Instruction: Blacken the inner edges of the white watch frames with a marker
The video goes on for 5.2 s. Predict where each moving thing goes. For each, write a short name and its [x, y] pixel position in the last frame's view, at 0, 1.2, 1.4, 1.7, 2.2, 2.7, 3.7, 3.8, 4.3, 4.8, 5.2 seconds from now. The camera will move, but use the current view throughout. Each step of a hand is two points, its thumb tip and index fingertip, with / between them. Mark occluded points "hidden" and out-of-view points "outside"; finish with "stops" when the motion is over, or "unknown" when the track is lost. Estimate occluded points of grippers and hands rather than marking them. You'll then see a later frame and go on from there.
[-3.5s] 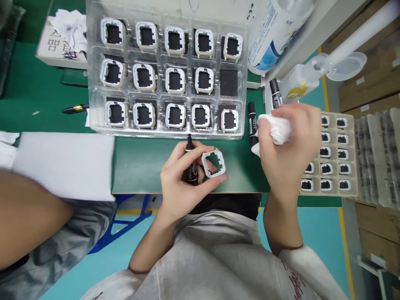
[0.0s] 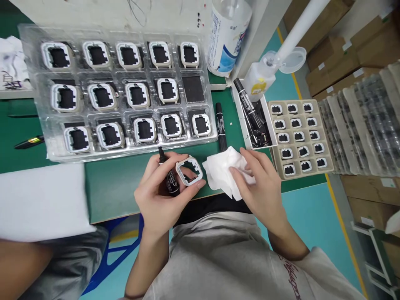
white wiping cloth: [226, 172] [242, 174] [253, 178] [253, 170] [248, 172] [301, 86] [299, 64] [299, 65] [286, 64] [296, 67] [295, 70]
right hand: [234, 167]/[235, 150] [252, 163]/[239, 153] [250, 159]/[249, 153] [245, 158]/[257, 154] [256, 159]/[255, 134] [293, 71]/[281, 71] [283, 57]/[273, 67] [283, 55]/[270, 71] stops

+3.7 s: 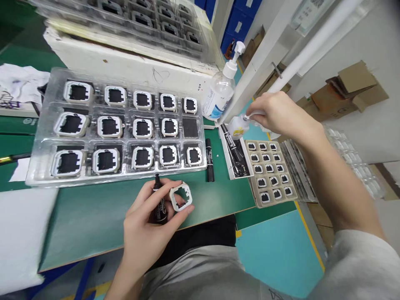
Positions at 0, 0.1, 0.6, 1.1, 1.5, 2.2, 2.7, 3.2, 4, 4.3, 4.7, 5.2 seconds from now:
white wiping cloth: [261, 122] [261, 122] [254, 120] [260, 123] [259, 124] [258, 126] [265, 127] [235, 211] [199, 202] stops
right hand: [251, 116]/[246, 120] [251, 115]/[244, 122] [251, 115]/[242, 121] [250, 114]/[242, 120] [249, 114]/[243, 120] [246, 116]/[241, 120] [259, 120]/[251, 117] [226, 185]/[223, 185] [192, 189]/[185, 192] [192, 186]/[187, 193] [197, 190]/[189, 192] [196, 190]/[188, 194]

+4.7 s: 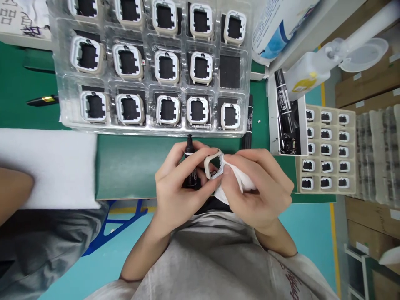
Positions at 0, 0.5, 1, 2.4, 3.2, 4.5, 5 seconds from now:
white watch frame: [214, 165] [215, 165] [216, 165] [216, 164] [216, 165] [210, 196] [205, 210]
black marker: [191, 167] [192, 168] [193, 167] [194, 165] [191, 166] [188, 184] [183, 180]
white wiping cloth: [235, 180] [232, 178] [232, 180] [234, 182] [247, 182] [271, 129] [271, 129]
left hand: [220, 167]/[220, 152] [217, 167]/[220, 153] [216, 167]/[220, 153] [217, 167]/[222, 154] [224, 172]/[220, 153] [227, 241]/[219, 177] [216, 281]/[209, 191]
right hand: [232, 162]/[223, 164] [230, 161]/[221, 166] [230, 163]/[221, 166] [235, 162]/[222, 165] [252, 160]/[245, 161] [231, 165]/[201, 164] [187, 211]/[189, 208]

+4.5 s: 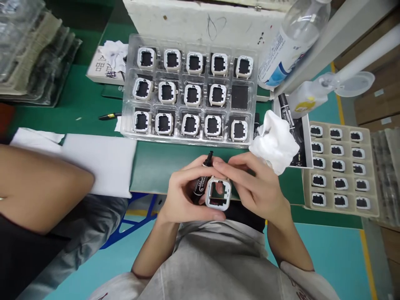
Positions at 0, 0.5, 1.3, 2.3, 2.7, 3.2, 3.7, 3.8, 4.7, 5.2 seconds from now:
white watch frame: [218, 193] [214, 205] [223, 178] [225, 170] stops
black marker: [201, 182] [196, 181] [292, 182] [269, 207] [268, 204] [268, 204] [270, 203] stops
left hand: [230, 233]/[226, 178] [219, 263]/[217, 191] [236, 196]/[226, 165] [232, 179]/[229, 162] [228, 177]/[230, 162] [225, 176]/[229, 162] [223, 174]/[231, 165] [223, 174]/[232, 166] [228, 178]/[228, 163] [226, 176]/[228, 166]
right hand: [237, 170]/[213, 165] [198, 209]/[200, 205] [267, 178]/[291, 167] [236, 185]/[240, 185] [236, 181]/[243, 185] [234, 180]/[241, 188] [236, 179]/[242, 188] [236, 179]/[243, 184] stops

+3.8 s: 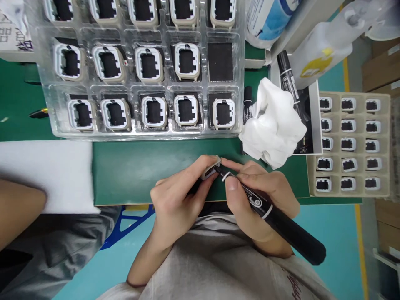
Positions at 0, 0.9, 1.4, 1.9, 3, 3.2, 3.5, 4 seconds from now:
black marker: [271, 214] [269, 212] [269, 214] [269, 216] [270, 226] [270, 227] [270, 228] [271, 236]
left hand: [210, 172]/[219, 163] [217, 176]/[214, 159] [214, 175]/[215, 162] [219, 180]/[214, 158] [232, 194]/[217, 161] [225, 191]/[217, 158] [225, 189]/[216, 156] [223, 191]/[216, 155]
right hand: [224, 180]/[230, 192] [223, 179]/[229, 192] [224, 178]/[228, 193] [224, 181]/[231, 202] [223, 198]/[235, 202] [227, 197]/[233, 203] [227, 197]/[233, 204] [223, 208]/[233, 220]

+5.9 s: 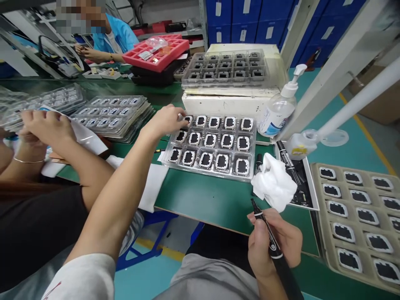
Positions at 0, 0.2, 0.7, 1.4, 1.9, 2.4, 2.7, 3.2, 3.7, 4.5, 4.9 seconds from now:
white watch frame: [187, 121] [186, 119] [194, 141] [227, 197] stops
black marker: [274, 248] [273, 250] [274, 251] [259, 232] [256, 229] stops
left hand: [187, 122]/[185, 118] [188, 124]/[184, 116] [208, 145]/[194, 133] [229, 207]/[232, 193] stops
right hand: [252, 219]/[262, 219] [251, 218]/[261, 220] [252, 221]/[262, 221] [235, 210]/[236, 209] [235, 206]/[233, 204] [235, 205]/[233, 204] [235, 205]/[233, 204] [234, 205]/[232, 203] [234, 204]/[233, 205] stops

